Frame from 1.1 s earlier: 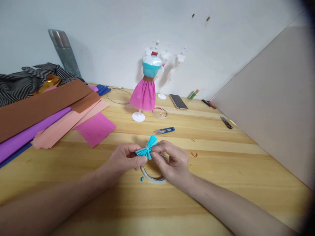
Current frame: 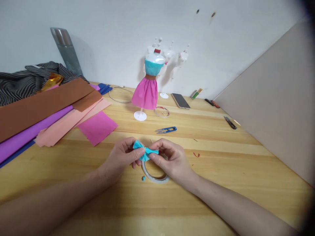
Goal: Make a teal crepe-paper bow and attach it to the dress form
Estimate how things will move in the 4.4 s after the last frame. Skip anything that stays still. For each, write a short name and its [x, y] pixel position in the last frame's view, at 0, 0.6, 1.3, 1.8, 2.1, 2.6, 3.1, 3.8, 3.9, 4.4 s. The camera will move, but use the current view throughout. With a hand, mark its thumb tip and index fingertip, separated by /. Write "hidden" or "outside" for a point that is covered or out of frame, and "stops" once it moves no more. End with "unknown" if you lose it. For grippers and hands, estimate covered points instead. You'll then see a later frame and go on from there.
teal pleated crepe-paper bow: [146, 151] [146, 155] [146, 150] [146, 154] [146, 157] [148, 150] [145, 153] [144, 152] [144, 151] [148, 160]
left hand: [148, 150]/[142, 153] [150, 160]/[144, 158] [147, 150]/[143, 157] [148, 149]/[142, 160] [148, 151]/[141, 160] [150, 156]/[144, 160] [152, 157]/[144, 161] [148, 153]/[145, 159] [147, 152]/[143, 158] [150, 166]/[143, 167]
right hand: [148, 154]/[151, 152] [149, 153]/[151, 150] [149, 156]/[151, 152] [149, 161]/[148, 158] [150, 160]/[148, 163] [151, 151]/[151, 154] [152, 159]/[150, 159] [163, 152]/[160, 151] [158, 159]/[154, 156] [159, 154]/[158, 160]

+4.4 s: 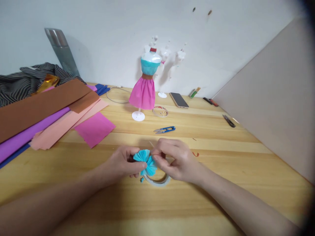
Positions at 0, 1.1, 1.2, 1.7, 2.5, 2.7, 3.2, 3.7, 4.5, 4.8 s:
teal pleated crepe-paper bow: [145, 161] [142, 154] [141, 153] [141, 152] [145, 149] [144, 150] [145, 148] [144, 151] [143, 152] [142, 155]
left hand: [148, 168]/[141, 169] [145, 157]/[140, 161] [144, 155]/[140, 160] [143, 153]/[141, 159] [149, 160]/[147, 157] [150, 162]/[147, 158] [141, 148]/[143, 147] [146, 155]/[142, 156] [145, 150]/[141, 156] [150, 159]/[143, 158]
right hand: [156, 155]/[155, 162] [151, 150]/[158, 158] [150, 151]/[158, 158] [161, 142]/[152, 148] [153, 147]/[154, 152] [152, 149]/[151, 154] [154, 146]/[155, 152] [152, 148]/[153, 154] [151, 148]/[153, 155] [150, 151]/[151, 158]

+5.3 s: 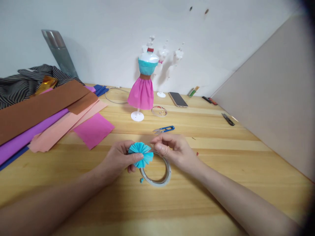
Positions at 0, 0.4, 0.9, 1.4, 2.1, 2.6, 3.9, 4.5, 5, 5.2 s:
teal pleated crepe-paper bow: [141, 155] [140, 155] [135, 146] [132, 145] [141, 153] [138, 150] stops
blue thread snips: [164, 129] [164, 129] [164, 130] [162, 133] [159, 150] [159, 137] [154, 146] stops
left hand: [147, 155]/[142, 157] [147, 155]/[142, 156] [138, 144]/[138, 147] [136, 142]/[134, 146] [145, 155]/[144, 155] [142, 151]/[143, 156] [141, 150]/[141, 156] stops
right hand: [154, 144]/[153, 146] [148, 152]/[148, 153] [169, 135]/[157, 129] [165, 134]/[161, 132] [144, 155]/[155, 159] [156, 143]/[148, 139] [151, 151]/[151, 159] [151, 152]/[151, 160] stops

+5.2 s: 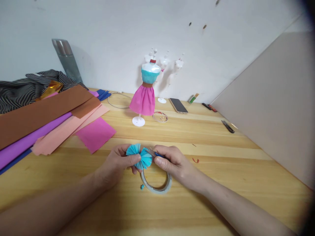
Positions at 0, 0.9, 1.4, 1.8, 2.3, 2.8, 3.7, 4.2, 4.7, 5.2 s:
teal pleated crepe-paper bow: [139, 157] [136, 152] [136, 151] [140, 156] [140, 154] [142, 150] [143, 151] [144, 152] [143, 154] [146, 158]
blue thread snips: [157, 154] [165, 138] [163, 140] [166, 141] stops
left hand: [143, 157]/[142, 162] [139, 150]/[137, 159] [139, 149]/[137, 157] [144, 156]/[145, 157] [146, 160]/[145, 145] [148, 159]/[145, 150] [142, 153]/[142, 154] [143, 154]/[141, 157] [144, 155]/[143, 157] [148, 160]/[147, 154]
right hand: [154, 158]/[153, 168] [163, 140]/[162, 138] [163, 143]/[163, 139] [156, 141]/[153, 140] [143, 157]/[151, 154] [144, 155]/[152, 154] [147, 154]/[150, 140] [152, 153]/[146, 141] [148, 158]/[147, 153] [147, 154]/[148, 150]

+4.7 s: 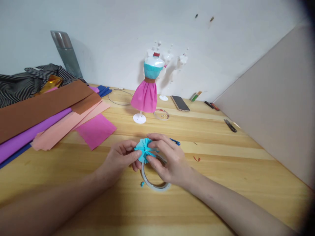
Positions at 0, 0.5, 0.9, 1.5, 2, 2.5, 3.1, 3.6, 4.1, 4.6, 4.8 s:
teal pleated crepe-paper bow: [144, 151] [147, 155] [145, 160] [142, 152] [142, 154] [140, 156] [143, 156] [142, 156] [144, 152] [144, 154] [146, 152]
left hand: [146, 152]/[143, 154] [149, 157]/[148, 151] [149, 155]/[144, 157] [142, 146]/[139, 151] [145, 151]/[141, 144] [147, 154]/[142, 153] [146, 155]/[144, 150] [147, 154]/[144, 149] [142, 146]/[145, 145] [148, 162]/[148, 144] [147, 157]/[148, 143]
right hand: [149, 156]/[148, 150] [148, 151]/[149, 147] [147, 155]/[148, 154] [146, 151]/[154, 155] [149, 150]/[153, 153] [147, 153]/[149, 150] [147, 151]/[147, 148] [147, 153]/[150, 155] [147, 155]/[144, 143] [146, 154]/[147, 149] [147, 151]/[151, 152]

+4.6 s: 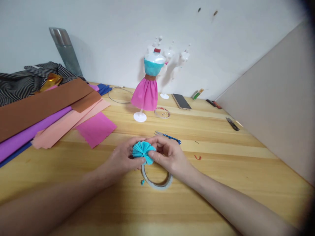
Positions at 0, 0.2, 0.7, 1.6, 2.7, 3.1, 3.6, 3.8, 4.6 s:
teal pleated crepe-paper bow: [144, 153] [146, 151] [140, 145] [135, 138] [136, 143] [142, 161] [142, 160] [142, 160] [142, 157]
white tape roll: [157, 171] [157, 171] [157, 171] [157, 171] [149, 165] [153, 161] stops
small teal paper scrap: hidden hidden [159, 149] [159, 149] [161, 133] [167, 131] [160, 133] hidden hidden
left hand: [148, 160]/[148, 142] [147, 155]/[148, 142] [143, 147]/[142, 149] [128, 126]/[133, 138] [131, 131]/[137, 145] [149, 158]/[150, 165] [150, 156]/[150, 163] [149, 156]/[151, 162] [146, 151]/[151, 160]
right hand: [146, 153]/[147, 148] [147, 149]/[151, 151] [164, 137]/[164, 138] [178, 133]/[173, 129] [164, 139]/[165, 142] [173, 131]/[172, 135] [172, 127]/[171, 132] [158, 132]/[158, 133] [182, 118]/[193, 124]

